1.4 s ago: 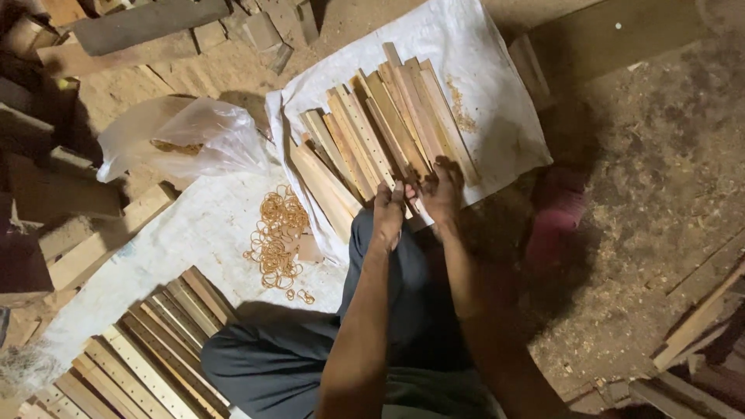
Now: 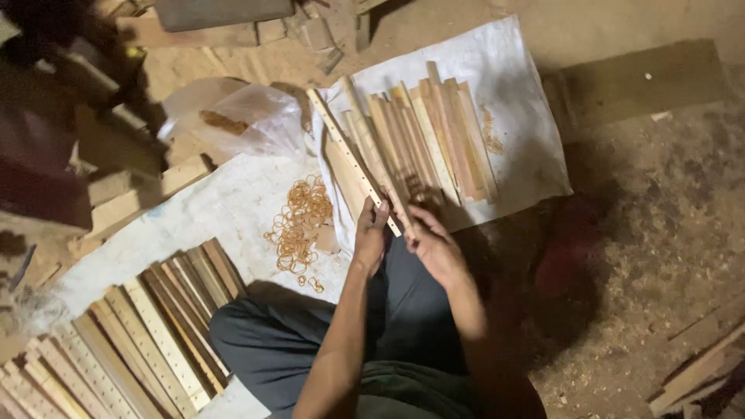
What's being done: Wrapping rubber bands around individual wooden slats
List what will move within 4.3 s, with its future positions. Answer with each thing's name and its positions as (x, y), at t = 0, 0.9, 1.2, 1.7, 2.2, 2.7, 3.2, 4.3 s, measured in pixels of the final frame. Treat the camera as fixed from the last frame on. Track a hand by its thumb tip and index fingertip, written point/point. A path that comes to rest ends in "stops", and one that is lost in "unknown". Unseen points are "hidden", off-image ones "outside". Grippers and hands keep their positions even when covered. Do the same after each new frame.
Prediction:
pair of drilled wooden slats: (365, 159) (258, 232) (235, 284) (245, 299) (281, 287) (279, 283) (266, 280) (224, 307)
tan rubber band: hidden hidden hidden hidden hidden hidden (284, 201) (250, 327)
left hand: (380, 204)/(381, 192) (304, 286)/(301, 266) (216, 293)/(224, 278) (261, 284)/(258, 290) (299, 280)/(290, 275) (298, 276)/(290, 267) (286, 273)/(281, 265) (238, 296)/(238, 293)
right hand: (415, 224)/(408, 207) (316, 306)/(317, 273) (313, 327)/(306, 295) (313, 294)/(307, 278) (302, 215)/(300, 208) (309, 204)/(308, 199) (281, 205)/(282, 199) (271, 338)/(277, 334)

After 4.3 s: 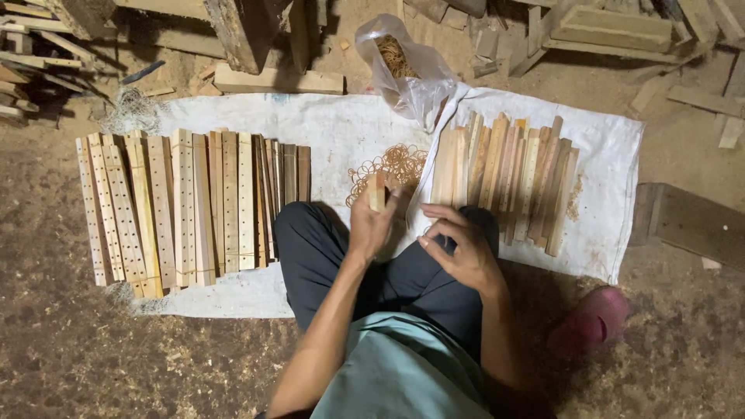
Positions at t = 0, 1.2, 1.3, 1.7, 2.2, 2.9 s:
pair of drilled wooden slats: (377, 198) (397, 229) (396, 229) (400, 228) (388, 227) (396, 221)
tan rubber band: (407, 221) hidden hidden (422, 222) (400, 232) (420, 223)
left hand: (397, 196)/(396, 194) (425, 231)/(419, 214) (424, 229)/(419, 217) (426, 230)/(421, 218) (412, 193)/(405, 208) (421, 223)/(412, 213)
right hand: (419, 239)/(426, 238) (429, 210)/(419, 202) (432, 214)/(420, 208) (435, 238)/(428, 237) (402, 252)/(411, 257) (399, 233)/(415, 189)

